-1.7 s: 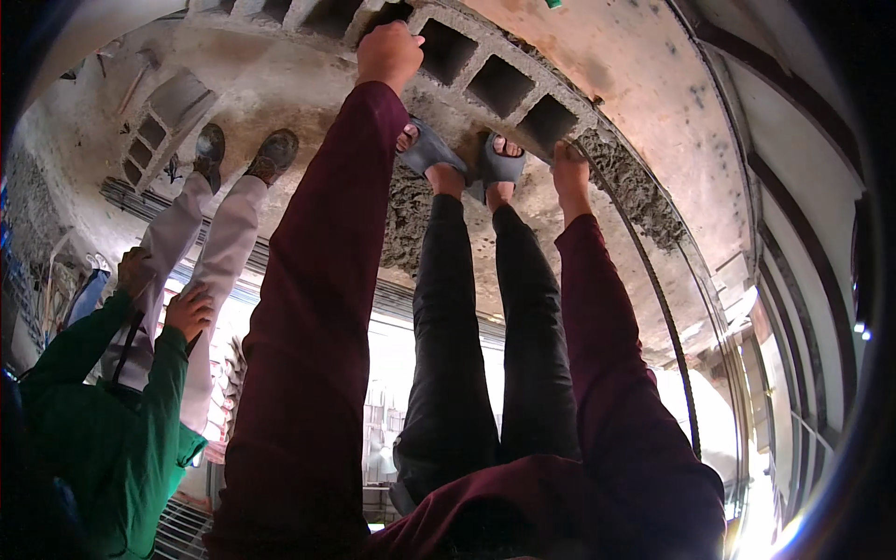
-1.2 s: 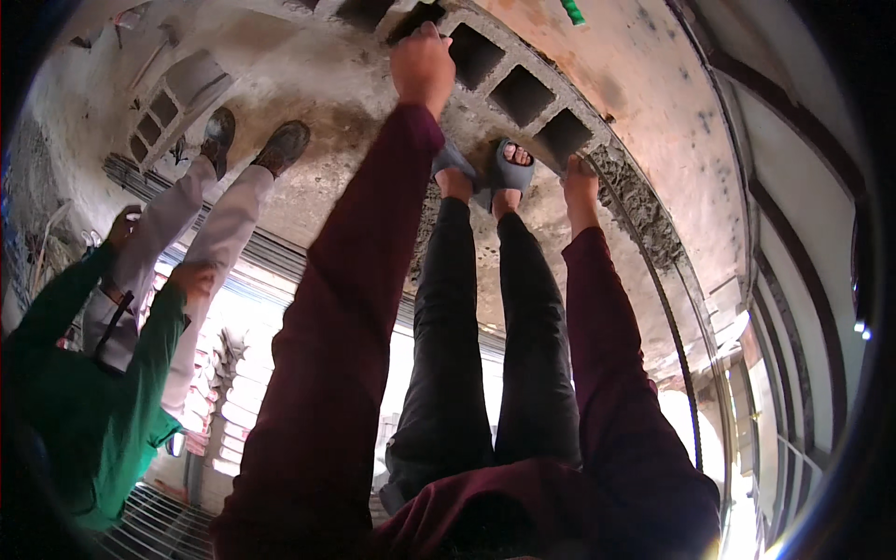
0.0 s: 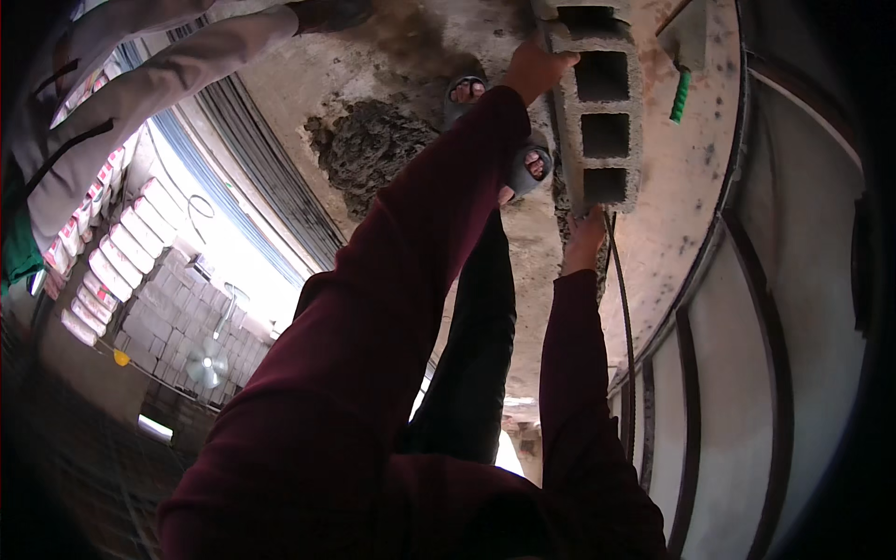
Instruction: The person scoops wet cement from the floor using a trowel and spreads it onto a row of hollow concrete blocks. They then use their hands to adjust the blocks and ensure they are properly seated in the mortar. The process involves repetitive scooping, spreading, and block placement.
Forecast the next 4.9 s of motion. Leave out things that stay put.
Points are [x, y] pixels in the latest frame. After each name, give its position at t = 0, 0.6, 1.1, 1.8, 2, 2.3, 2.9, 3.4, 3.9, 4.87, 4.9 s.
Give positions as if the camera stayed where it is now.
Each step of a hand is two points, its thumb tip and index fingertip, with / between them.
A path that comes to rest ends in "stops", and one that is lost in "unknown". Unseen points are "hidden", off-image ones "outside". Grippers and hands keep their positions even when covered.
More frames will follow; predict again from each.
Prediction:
left hand: [577, 59]/[553, 44] [544, 13]/[522, 19] [533, 12]/[517, 16] [531, 8]/[515, 15] [536, 12]/[526, 20] [434, 104]/[420, 96] [387, 296]/[380, 281] [442, 359]/[436, 341] [442, 376]/[438, 363] [429, 340]/[421, 330] [427, 339]/[420, 329]
right hand: [596, 206]/[594, 199] [584, 199]/[584, 193] [576, 195]/[570, 192] [572, 189]/[570, 188] [578, 190]/[574, 188] [588, 202]/[582, 196] [574, 237]/[573, 229] [546, 355]/[553, 347] [551, 364]/[558, 357] [677, 90]/[688, 87] [676, 85]/[683, 83]

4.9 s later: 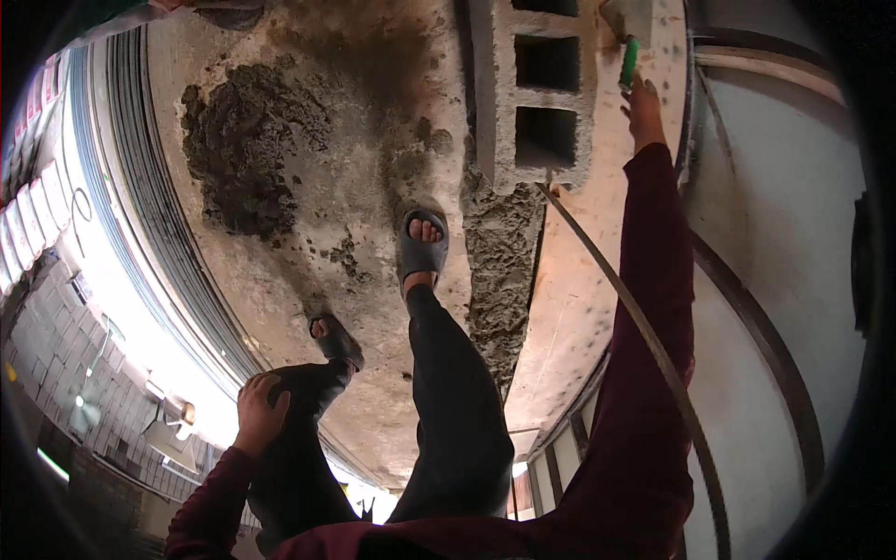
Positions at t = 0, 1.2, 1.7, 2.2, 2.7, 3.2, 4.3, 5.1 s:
trowel with green handle: [629, 27] [298, 292] [226, 229] [236, 249] [235, 216] [311, 274] [266, 227] [255, 223]
left hand: [287, 395]/[278, 380] [308, 425]/[308, 410] [305, 464]/[320, 449] [304, 468]/[316, 451] [299, 467]/[303, 455] [305, 470]/[314, 462] [311, 473]/[318, 462] [300, 469]/[309, 460]
right hand: [633, 71]/[638, 77] [327, 305]/[328, 310] [250, 237]/[252, 250] [260, 255]/[268, 263] [266, 224]/[270, 237] [327, 286]/[333, 290] [293, 247]/[299, 254] [268, 229]/[273, 244]

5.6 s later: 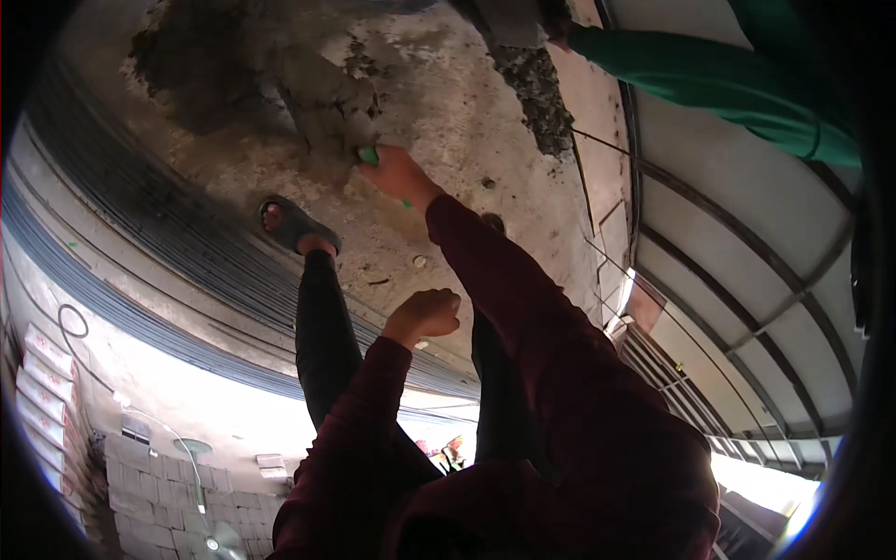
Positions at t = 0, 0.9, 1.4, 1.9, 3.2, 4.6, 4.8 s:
trowel with green handle: [330, 129] [567, 202] [565, 169] [580, 180] [556, 202] [350, 111] [308, 143]
left hand: [451, 320]/[451, 311] [453, 334]/[447, 333] [444, 337]/[438, 336] [448, 337]/[442, 336] [475, 318]/[472, 315] [529, 306]/[527, 295] [367, 218]/[359, 208]
right hand: [360, 169]/[377, 165] [572, 224]/[575, 224] [567, 195]/[573, 192] [579, 194]/[570, 200] [564, 207]/[563, 210] [367, 148]/[378, 153] [335, 180]/[342, 186]

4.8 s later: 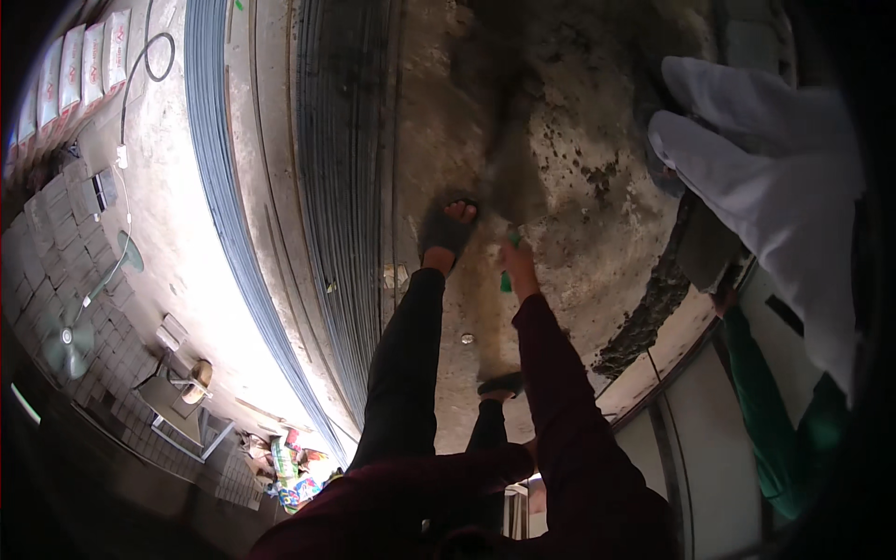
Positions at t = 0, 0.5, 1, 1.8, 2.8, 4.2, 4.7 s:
trowel with green handle: [512, 189] [486, 75] [542, 113] [559, 121] [550, 144] [560, 357] [608, 395]
left hand: [504, 295]/[505, 281] [473, 228]/[471, 214] [472, 221]/[468, 211] [579, 452]/[582, 443] [579, 450]/[587, 413] [467, 426]/[466, 420] [428, 405]/[424, 401]
right hand: [503, 238]/[500, 246] [473, 95]/[472, 108] [532, 146]/[535, 159] [566, 154]/[559, 168] [537, 176]/[538, 190] [550, 384]/[549, 379] [593, 409]/[595, 409]

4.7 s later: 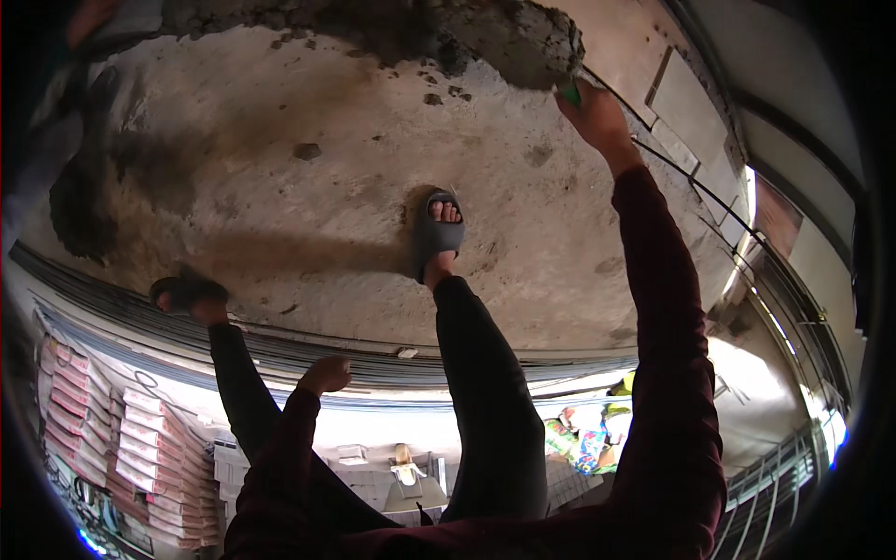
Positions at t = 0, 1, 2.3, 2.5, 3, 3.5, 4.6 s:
trowel with green handle: [536, 53] [426, 62] [385, 49] [363, 56] [462, 8] [500, 46] [525, 39]
right hand: [560, 100]/[572, 93] [416, 83]/[393, 103] [405, 81]/[422, 97] [397, 87]/[424, 79] [494, 32]/[524, 31] [538, 76]/[566, 73] [561, 73]/[585, 85]

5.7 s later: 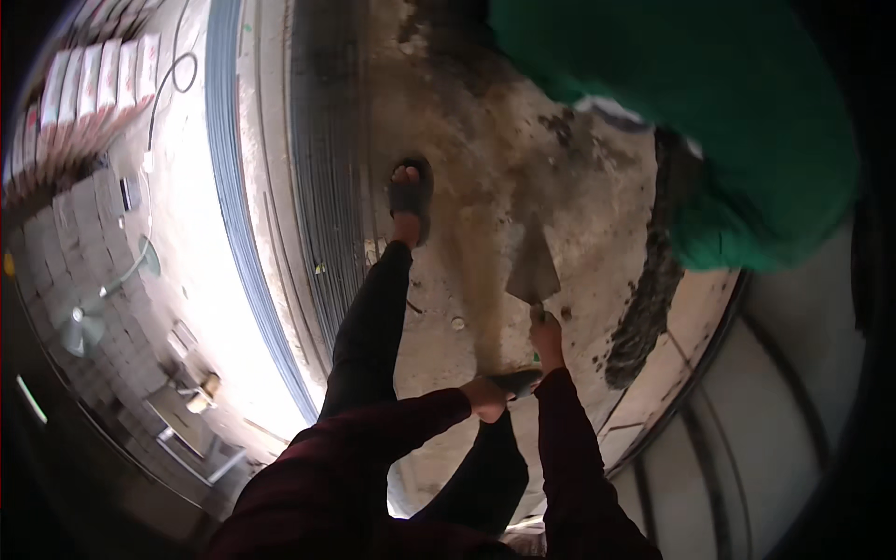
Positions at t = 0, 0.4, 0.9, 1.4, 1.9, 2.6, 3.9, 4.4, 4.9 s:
trowel with green handle: [533, 274] [495, 158] [468, 122] [439, 15] [475, 37] [473, 50] [547, 318] [586, 391] [632, 379]
left hand: [488, 406]/[500, 400] [537, 394]/[547, 386] [419, 176]/[421, 174] [424, 173]/[427, 171] [421, 165]/[424, 163] [578, 374]/[591, 369] [394, 380]/[390, 374] [375, 376]/[375, 354] [418, 400]/[426, 381]
right hand: [531, 308]/[532, 319] [502, 192]/[516, 203] [444, 149]/[450, 154] [432, 34]/[430, 44] [454, 66]/[470, 70] [465, 75]/[473, 94] [524, 353]/[522, 354] [572, 385]/[560, 380] [626, 376]/[626, 376]

